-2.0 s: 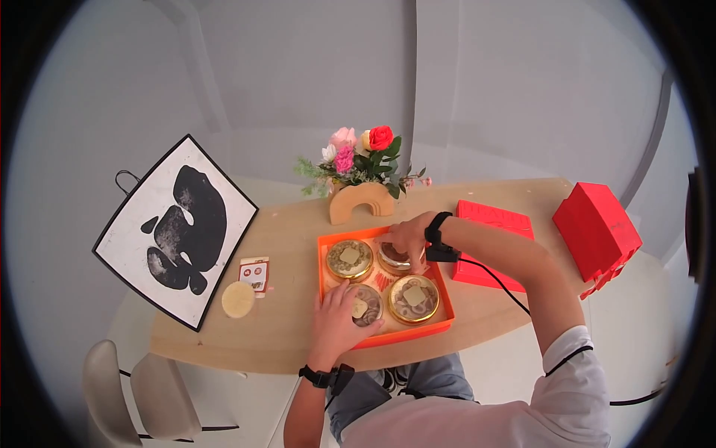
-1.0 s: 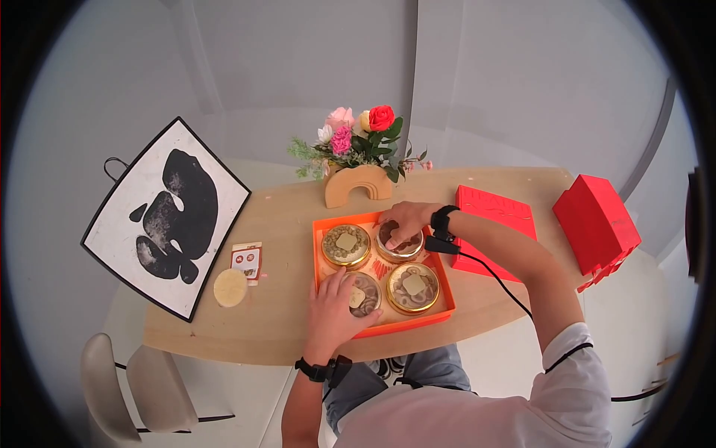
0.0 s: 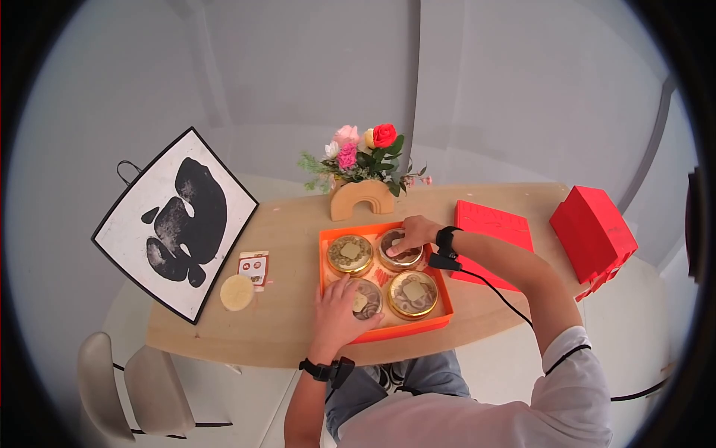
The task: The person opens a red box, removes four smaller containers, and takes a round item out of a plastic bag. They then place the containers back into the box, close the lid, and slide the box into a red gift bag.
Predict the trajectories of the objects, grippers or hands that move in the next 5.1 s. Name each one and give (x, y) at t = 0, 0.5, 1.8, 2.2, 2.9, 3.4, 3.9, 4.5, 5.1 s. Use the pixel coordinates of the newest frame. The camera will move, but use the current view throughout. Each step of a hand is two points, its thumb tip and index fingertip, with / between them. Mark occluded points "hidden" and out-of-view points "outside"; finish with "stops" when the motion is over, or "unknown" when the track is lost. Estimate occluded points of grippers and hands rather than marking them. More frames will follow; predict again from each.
red box lid: (494, 232) (494, 232) (503, 244) (512, 261) (510, 290) (511, 299) (518, 307) (487, 271) (406, 258)
left hand: (379, 315)/(356, 280) (380, 315)/(356, 280) (381, 316)/(362, 282) (379, 315)/(362, 282) (378, 315)/(362, 283) (381, 316)/(362, 283) (380, 316)/(362, 283) (369, 299)/(351, 274) (319, 307)/(319, 287)
right hand: (389, 255)/(411, 240) (388, 254)/(413, 239) (451, 275)/(455, 254) (481, 311)/(480, 295) (559, 313)/(560, 320) (563, 307)/(549, 312) (558, 333)/(548, 324) (549, 307)/(535, 290) (465, 285)/(452, 262)

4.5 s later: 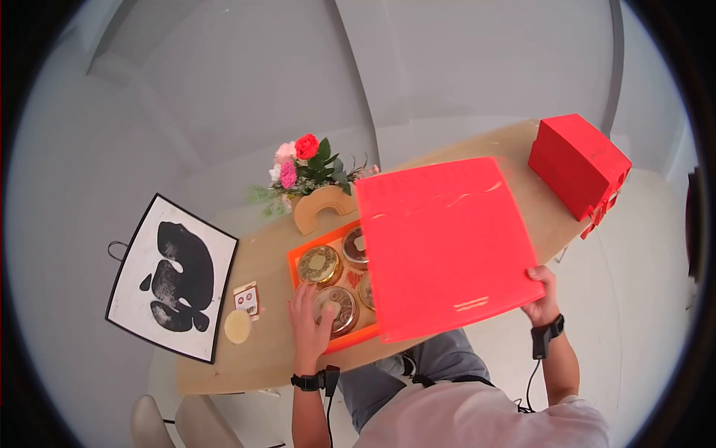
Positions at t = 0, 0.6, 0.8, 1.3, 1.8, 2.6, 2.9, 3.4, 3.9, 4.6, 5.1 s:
red box lid: (447, 249) (343, 264) (341, 267) (344, 269) (347, 270) (348, 273) stops
left hand: (333, 307)/(314, 287) (287, 326)/(287, 307) (284, 324)/(286, 305) (293, 322)/(294, 305) (294, 318)/(297, 303) (299, 317)/(300, 303) (292, 305)/(296, 292) stops
right hand: (532, 270)/(513, 253) (418, 273)/(407, 250) (409, 275)/(403, 251) (407, 267)/(397, 251) (408, 267)/(399, 256) (399, 260)/(399, 244) (396, 246)/(389, 234) (401, 247)/(390, 239) (407, 252)/(395, 243) (411, 257)/(395, 243) (414, 261)/(395, 242)

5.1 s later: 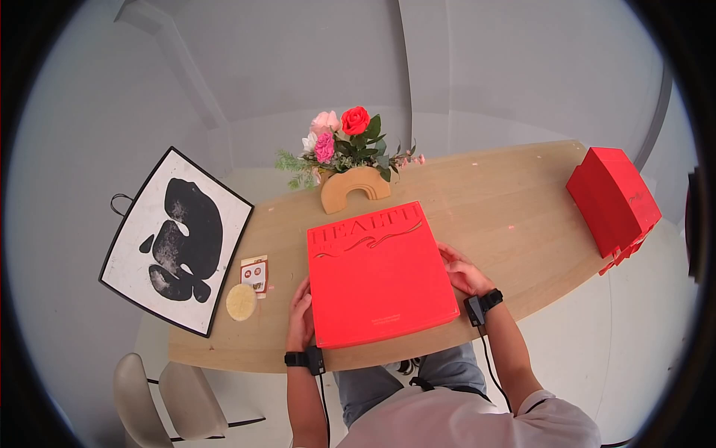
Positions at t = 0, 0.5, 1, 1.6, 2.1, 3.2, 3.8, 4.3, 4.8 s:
red box lid: (380, 274) (380, 274) (380, 274) (380, 274) (380, 274) (359, 297) (295, 307) (259, 302) (260, 297)
left hand: (310, 295)/(311, 276) (318, 298)/(311, 275) (319, 297)/(310, 276) (318, 298)/(311, 275) (307, 292)/(312, 276) (301, 331)/(296, 304) (243, 337)/(250, 322) (226, 335)/(236, 325) (223, 334)/(241, 332)
right hand: (447, 268)/(430, 243) (442, 274)/(430, 242) (440, 271)/(431, 243) (448, 251)/(430, 244) (440, 262)/(428, 244) (429, 286)/(410, 256) (393, 302)/(384, 273) (420, 285)/(409, 280) (479, 271)/(473, 268)

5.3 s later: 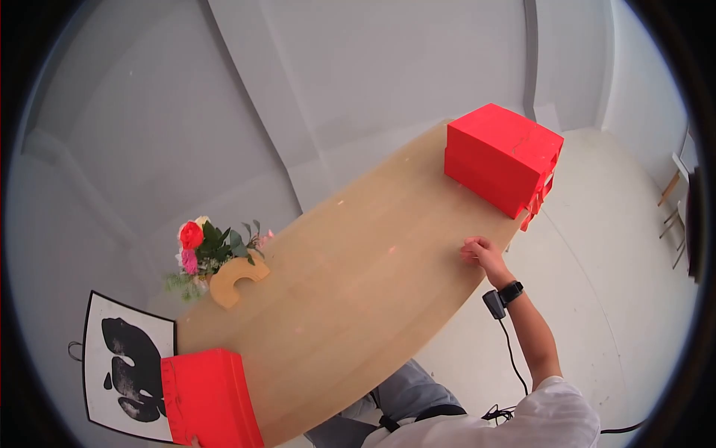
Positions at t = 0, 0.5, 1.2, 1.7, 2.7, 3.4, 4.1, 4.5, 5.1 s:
red box lid: (206, 401) (203, 402) (228, 381) (330, 311) (386, 197) (394, 177) stops
red gift bag with ribbon handles: (505, 148) (505, 148) (505, 148) (505, 148) (505, 148) (505, 148) (507, 151) (510, 179) (500, 207)
left hand: (201, 438)/(202, 437) (190, 434)/(205, 430) (232, 420)/(218, 419) (304, 352)/(292, 343) (358, 204)/(360, 209) (371, 197)/(371, 197) (424, 276)/(422, 267) (513, 201)/(513, 212) (484, 220)/(498, 219)
right hand: (469, 242)/(465, 245) (416, 271)/(413, 273) (348, 331)/(346, 322) (397, 332)/(395, 310) (403, 224)/(423, 212) (426, 211)/(439, 199) (521, 185)/(532, 195) (529, 234)/(534, 225) (593, 248)/(591, 243)

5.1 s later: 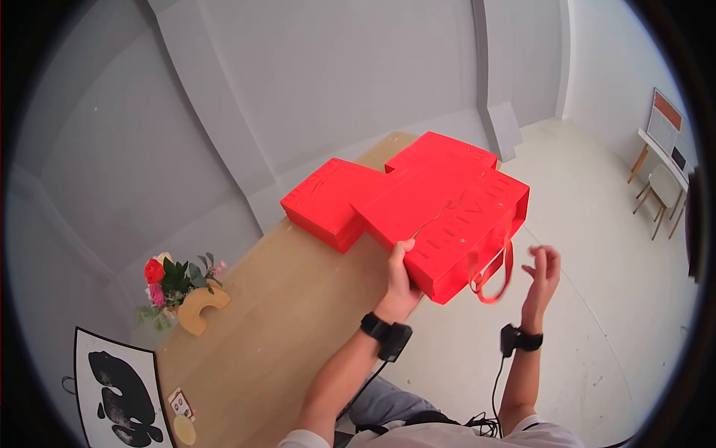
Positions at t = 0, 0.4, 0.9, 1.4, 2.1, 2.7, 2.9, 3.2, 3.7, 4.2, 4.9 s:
red gift bag with ribbon handles: (441, 218) (409, 302) (294, 370) (245, 375) (236, 376) (238, 375) (237, 375) (235, 375) stops
left hand: (408, 241)/(427, 236) (342, 352)/(366, 337) (246, 428)/(266, 413) (202, 420)/(218, 408) (233, 441)/(224, 425) (242, 441)/(225, 429) (239, 441)/(226, 430) (235, 441)/(223, 431) (233, 438)/(220, 431) (235, 441)/(226, 436) outside/(246, 446)
right hand: (536, 254)/(535, 248) (519, 272)/(489, 260) (364, 338)/(342, 341) (286, 355)/(277, 355) (280, 399)/(271, 357) (295, 385)/(276, 365) (293, 382)/(280, 361) (297, 380)/(285, 359) (307, 375)/(292, 356) (301, 378)/(291, 363) (306, 401)/(301, 390)

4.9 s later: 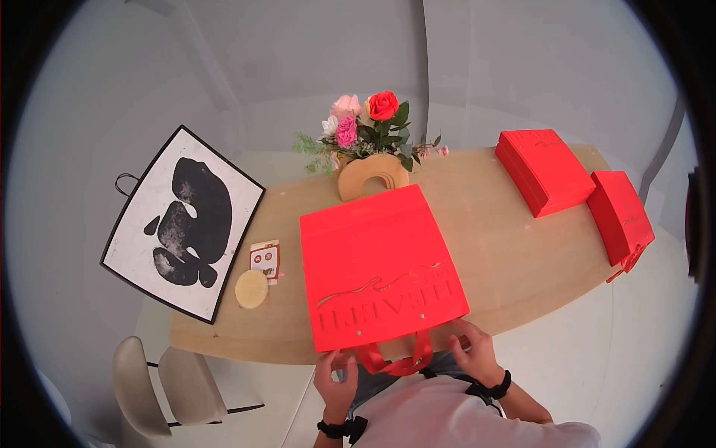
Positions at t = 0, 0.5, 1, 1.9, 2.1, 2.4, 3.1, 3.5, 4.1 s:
red gift bag with ribbon handles: (380, 269) (381, 269) (380, 268) (380, 266) (382, 269) (383, 271) (383, 270) (384, 276) (386, 297)
left hand: (350, 360)/(340, 352) (378, 363)/(373, 348) (357, 359)/(337, 344) (360, 350)/(327, 331) (359, 355)/(327, 336) (360, 365)/(329, 346) (377, 355)/(329, 344) (371, 364)/(323, 348) (330, 376)/(325, 369)
right hand: (454, 336)/(454, 322) (438, 353)/(423, 336) (441, 346)/(450, 314) (442, 339)/(455, 307) (446, 341)/(458, 310) (454, 342)/(464, 306) (473, 347)/(464, 314) (479, 340)/(465, 322) (480, 338)/(472, 335)

